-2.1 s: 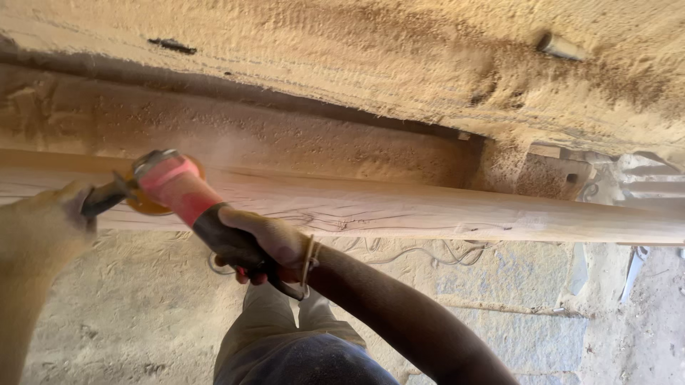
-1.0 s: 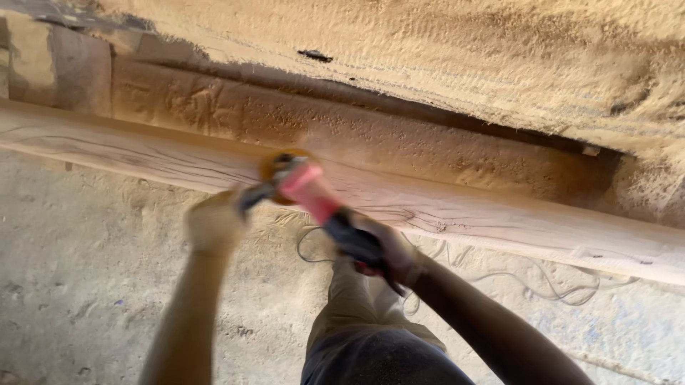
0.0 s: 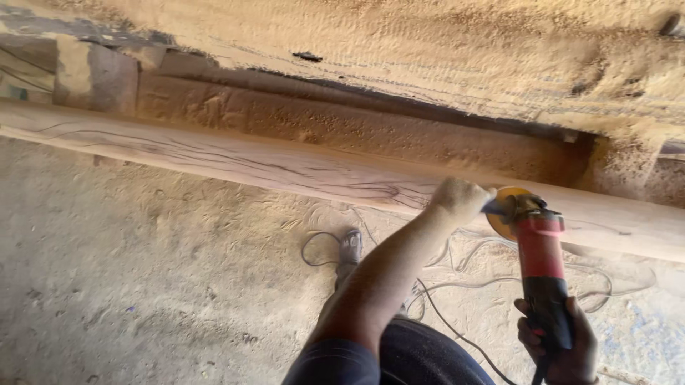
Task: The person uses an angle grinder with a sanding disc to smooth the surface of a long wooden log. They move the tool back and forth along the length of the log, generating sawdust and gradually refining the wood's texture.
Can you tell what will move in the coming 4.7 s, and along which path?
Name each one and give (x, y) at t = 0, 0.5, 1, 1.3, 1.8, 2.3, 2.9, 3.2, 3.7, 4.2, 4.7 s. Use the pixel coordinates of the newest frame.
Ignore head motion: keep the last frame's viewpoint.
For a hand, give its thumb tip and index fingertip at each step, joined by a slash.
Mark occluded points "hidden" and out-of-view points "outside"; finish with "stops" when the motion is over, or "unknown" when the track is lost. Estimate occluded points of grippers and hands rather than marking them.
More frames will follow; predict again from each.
red and black corded angle grinder with yellow sanding disc: (541, 257) (296, 198) (397, 221) (482, 243) (355, 231) (321, 235) (458, 261) (384, 228) (306, 237) (465, 282) (464, 251)
left hand: (478, 195)/(481, 193) (238, 200)/(231, 202) (351, 224)/(336, 205) (424, 200)/(415, 214) (304, 231)/(302, 234) (274, 239)/(269, 243) (393, 242)/(397, 232) (333, 223)/(325, 221) (265, 243)/(258, 250) (409, 255)/(416, 245) (412, 245)/(410, 235)
right hand: (573, 295)/(514, 301) (333, 216)/(319, 222) (435, 253)/(414, 253) (509, 284)/(480, 282) (374, 274)/(383, 254) (341, 277)/(355, 256) (459, 298)/(457, 291) (413, 264)/(407, 247) (337, 271)/(343, 235) (458, 314)/(460, 305) (476, 288)/(487, 282)

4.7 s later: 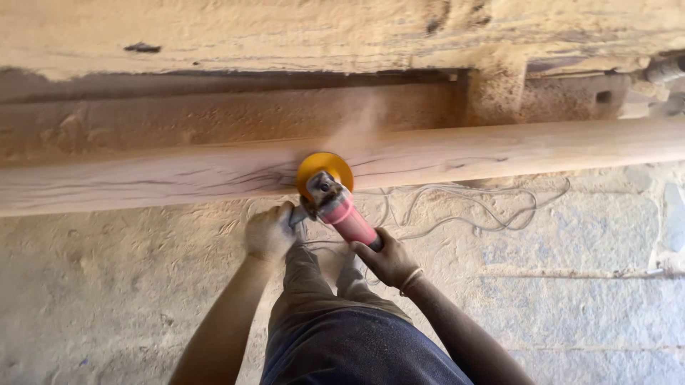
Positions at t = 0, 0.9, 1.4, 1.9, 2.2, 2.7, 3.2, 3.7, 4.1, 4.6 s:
red and black corded angle grinder with yellow sanding disc: (341, 212) (327, 230) (324, 238) (403, 217) (490, 211) (559, 210) (459, 206) (479, 204) (576, 198) (647, 198)
left hand: (293, 219)/(288, 209) (281, 241)/(276, 237) (283, 259)/(278, 258) (360, 235)/(357, 229) (435, 218)/(435, 213) (500, 195)/(503, 178) (404, 213)/(402, 202) (419, 215)/(416, 201) (508, 191)/(501, 178) (567, 172)/(563, 169)
right hand: (351, 245)/(369, 236) (349, 266)/(368, 242) (349, 272)/(366, 245) (431, 246)/(440, 232) (516, 241)/(513, 236) (572, 230)/(556, 231) (482, 234)/(477, 234) (502, 229)/(503, 233) (596, 218)/(579, 232) (672, 216)/(643, 228)

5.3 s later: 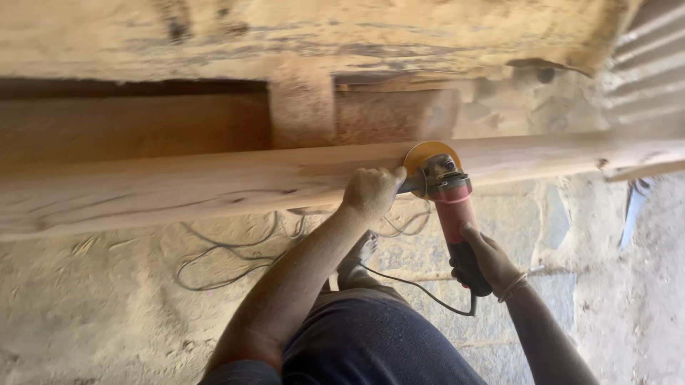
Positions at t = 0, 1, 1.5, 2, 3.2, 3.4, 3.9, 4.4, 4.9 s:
red and black corded angle grinder with yellow sanding disc: (455, 211) (355, 188) (479, 191) (364, 178) (395, 160) (308, 160) (298, 165) (435, 179) (279, 192)
left hand: (391, 180)/(385, 181) (299, 204)/(288, 181) (414, 155)/(414, 156) (296, 164)/(292, 163) (332, 146)/(328, 138) (235, 160)/(233, 152) (230, 175)/(228, 154) (375, 143)/(373, 146) (220, 205)/(218, 194)
right hand: (465, 226)/(452, 249) (381, 221)/(366, 220) (510, 215)/(476, 232) (398, 197)/(377, 216) (432, 182)/(404, 190) (350, 179)/(327, 194) (335, 185)/(319, 206) (461, 207)/(433, 217) (309, 220)/(305, 197)

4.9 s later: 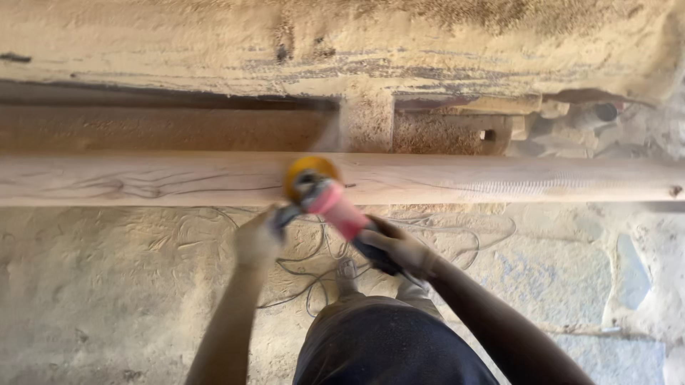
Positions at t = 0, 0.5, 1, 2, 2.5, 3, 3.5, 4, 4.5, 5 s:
red and black corded angle grinder with yellow sanding disc: (337, 211) (363, 255) (486, 284) (527, 279) (466, 262) (414, 243) (528, 259) (543, 249) (341, 242) (462, 267)
left hand: (283, 218)/(282, 208) (316, 260)/(311, 254) (426, 267)/(428, 254) (479, 239)/(471, 236) (402, 238)/(407, 231) (358, 243)/(355, 237) (460, 229)/(461, 223) (482, 218)/(478, 217) (296, 258)/(294, 247) (405, 246)/(406, 238)
right hand: (364, 237)/(361, 218) (387, 297)/(397, 272) (493, 311)/(499, 302) (531, 302)/(511, 311) (469, 288)/(469, 288) (434, 271)/(443, 271) (543, 288)/(531, 297) (560, 270)/(538, 291) (357, 269)/(372, 266) (472, 295)/(472, 289)

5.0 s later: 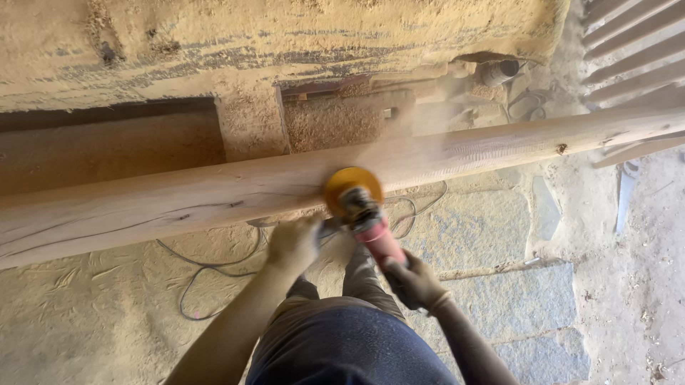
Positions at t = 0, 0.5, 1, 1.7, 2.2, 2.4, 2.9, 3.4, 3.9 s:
red and black corded angle grinder with yellow sanding disc: (376, 236) (426, 212) (180, 190) (430, 187) (261, 212) (144, 226) (273, 225) (124, 216) (282, 235)
left hand: (317, 227)/(317, 218) (365, 191)/(370, 173) (111, 212)/(96, 230) (386, 148)/(381, 149) (188, 223)/(185, 212) (79, 262)/(74, 259) (208, 228)/(204, 224) (54, 247)/(50, 245) (223, 247)/(222, 243)
right hand: (386, 264)/(390, 255) (437, 228)/(422, 241) (211, 210)/(218, 209) (454, 211)/(424, 223) (291, 234)/(285, 225) (178, 241)/(180, 231) (301, 256)/(297, 234) (160, 251)/(165, 232) (307, 269)/(313, 237)

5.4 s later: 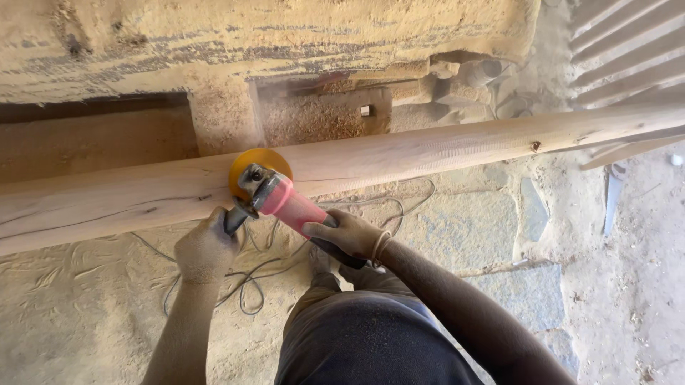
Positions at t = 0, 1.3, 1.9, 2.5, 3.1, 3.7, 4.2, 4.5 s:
red and black corded angle grinder with yellow sanding disc: (289, 205) (494, 207) (489, 196) (344, 197) (470, 198) (530, 185) (411, 181) (342, 196)
left hand: (238, 222)/(229, 219) (434, 183)/(431, 180) (426, 178)/(422, 182) (284, 220)/(279, 213) (401, 202)/(398, 193) (469, 156)/(457, 153) (341, 187)/(339, 185) (281, 216)/(274, 211)
right hand: (309, 228)/(323, 221) (511, 226)/(496, 232) (509, 212)/(496, 229) (377, 214)/(373, 207) (500, 218)/(485, 216) (554, 200)/(535, 217) (438, 194)/(425, 204) (383, 201)/(376, 229)

